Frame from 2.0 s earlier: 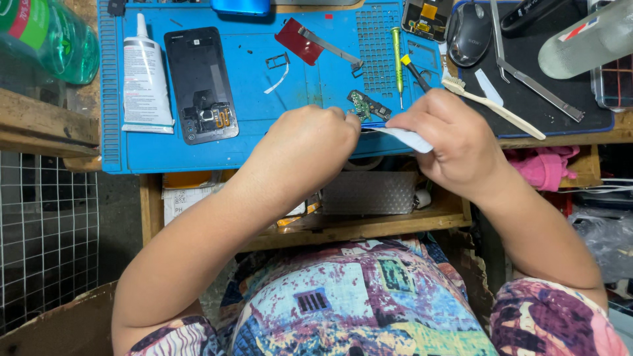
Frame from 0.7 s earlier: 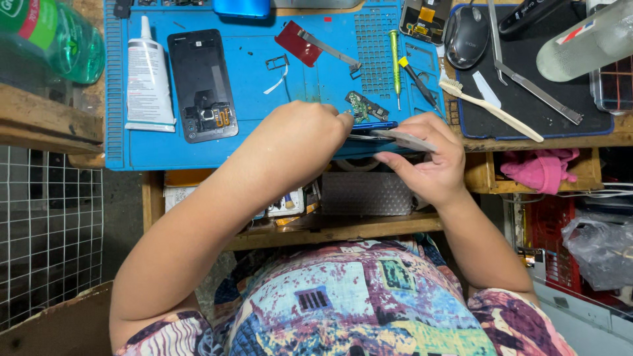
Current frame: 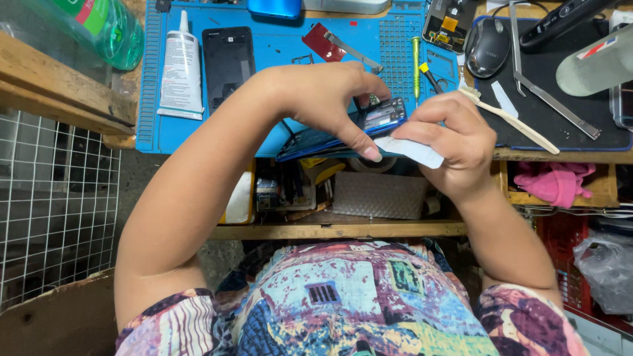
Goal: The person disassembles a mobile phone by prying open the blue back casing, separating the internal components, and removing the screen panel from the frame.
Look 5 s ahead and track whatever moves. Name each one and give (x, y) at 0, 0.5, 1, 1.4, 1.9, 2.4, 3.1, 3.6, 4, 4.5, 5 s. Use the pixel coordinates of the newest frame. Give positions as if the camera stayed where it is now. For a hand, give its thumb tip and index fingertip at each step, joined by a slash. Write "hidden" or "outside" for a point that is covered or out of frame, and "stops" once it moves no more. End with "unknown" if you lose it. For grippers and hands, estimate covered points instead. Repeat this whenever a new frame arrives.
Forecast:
blue phone frame: (341, 133) (352, 99) (337, 89) (329, 92) (316, 91) (310, 93) (304, 92) (304, 90) (300, 87) (304, 89) (296, 99)
phone screen panel with silver back and flex cable: (331, 151) (382, 80) (364, 95) (356, 90) (351, 86) (345, 89) (328, 101) (325, 96) (324, 94) (327, 90) (351, 104)
white plastic prying card: (409, 151) (393, 144) (387, 144) (372, 148) (338, 141) (327, 127) (322, 191) (538, 112) (522, 105) (536, 107) (536, 107)
left hand: (367, 162)/(381, 97) (357, 147)/(376, 39) (347, 140)/(347, 62) (335, 142)/(342, 41) (330, 144)/(324, 49) (311, 145)/(321, 71) (319, 141)/(318, 74) (319, 136)/(317, 70) (319, 136)/(313, 66) (318, 139)/(316, 55) (319, 157)/(310, 61)
right hand: (396, 144)/(397, 133) (404, 121)/(377, 115) (401, 126)/(378, 118) (384, 134)/(364, 122) (367, 151)/(341, 132) (357, 165)/(344, 146) (332, 204)/(319, 205) (532, 119)/(572, 86) (476, 99)/(501, 71) (317, 150)/(318, 76) (325, 152)/(332, 87)

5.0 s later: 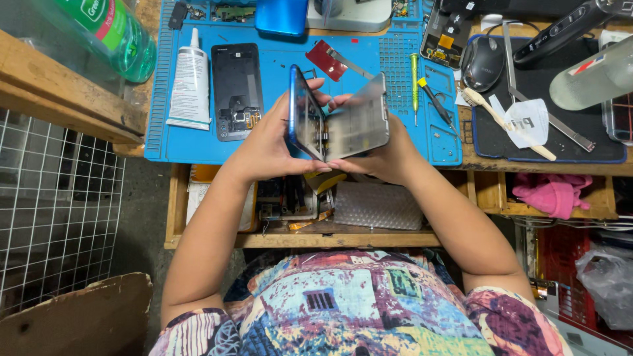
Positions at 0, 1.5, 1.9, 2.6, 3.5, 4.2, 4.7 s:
blue phone frame: (306, 116) (292, 130) (295, 132) (299, 132) (302, 136) stops
phone screen panel with silver back and flex cable: (358, 121) (407, 128) (424, 123) (504, 95) (497, 136) outside outside
left hand: (326, 171)/(320, 81) (327, 184)/(308, 99) (329, 185)/(310, 104) (331, 185)/(315, 99) stops
right hand: (332, 166)/(339, 105) (356, 170)/(373, 111) (375, 165)/(390, 106) (454, 141)/(455, 68) (549, 172)/(467, 146) outside/(597, 159) outside

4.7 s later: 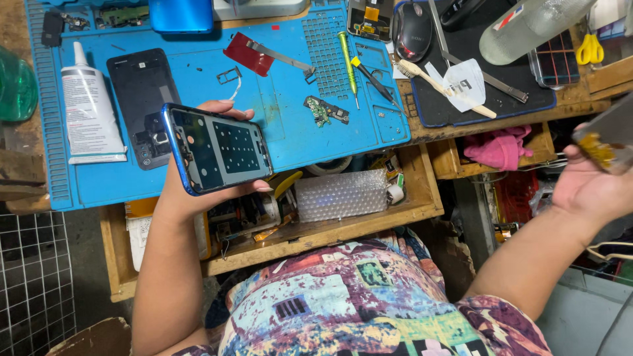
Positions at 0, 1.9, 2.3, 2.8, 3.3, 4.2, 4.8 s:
blue phone frame: (220, 149) (227, 152) (225, 149) (224, 149) (225, 150) (211, 152) (222, 170)
phone screen panel with silver back and flex cable: (611, 133) outside outside outside outside (324, 7) (324, 7)
left hand: (265, 193)/(229, 108) (266, 200)/(232, 112) (264, 198)/(230, 110) (263, 199)/(229, 111) (265, 198)/(229, 112) (226, 210)/(209, 112) (219, 184)/(171, 129)
right hand: outside/(630, 130) outside outside outside outside (265, 160)/(254, 152) (276, 178)/(261, 160)

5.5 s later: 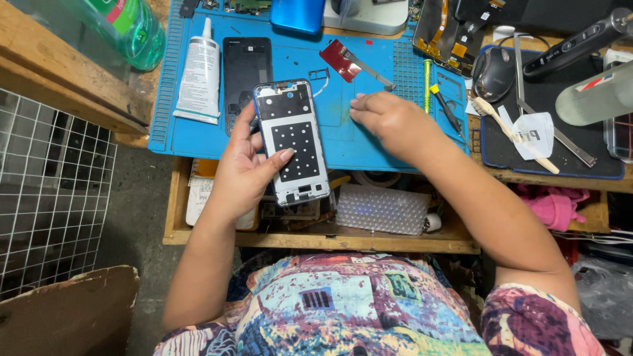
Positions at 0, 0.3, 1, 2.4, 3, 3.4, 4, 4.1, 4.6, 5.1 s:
blue phone frame: (292, 143) (305, 136) (326, 127) (333, 130) (333, 130) (332, 130) (332, 131) (332, 132) (338, 129) (340, 132)
left hand: (287, 153)/(257, 99) (301, 147)/(275, 92) (322, 135)/(300, 85) (326, 139)/(303, 91) (325, 141)/(302, 93) (325, 141)/(303, 93) (325, 142)/(302, 94) (326, 141)/(302, 93) (336, 136)/(307, 90) (338, 147)/(321, 109)
right hand: (368, 121)/(354, 111) (382, 103)/(365, 90) (364, 122)/(354, 111) (469, 148)/(461, 145) (464, 142)/(455, 133) (360, 117)/(362, 108) (381, 120)/(379, 115) (382, 122)/(379, 116) (377, 118)/(382, 111) (467, 162)/(467, 154)

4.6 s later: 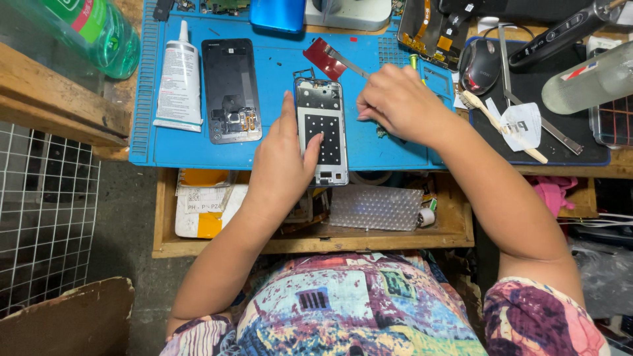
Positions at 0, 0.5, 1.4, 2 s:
blue phone frame: (321, 133) (322, 136) (316, 137) (318, 110)
left hand: (319, 139)/(286, 95) (322, 152)/(301, 113) (310, 183)/(320, 170) (295, 150)/(310, 139)
right hand: (361, 118)/(366, 111) (454, 158)/(453, 150) (353, 114)/(358, 106) (400, 111)/(403, 105)

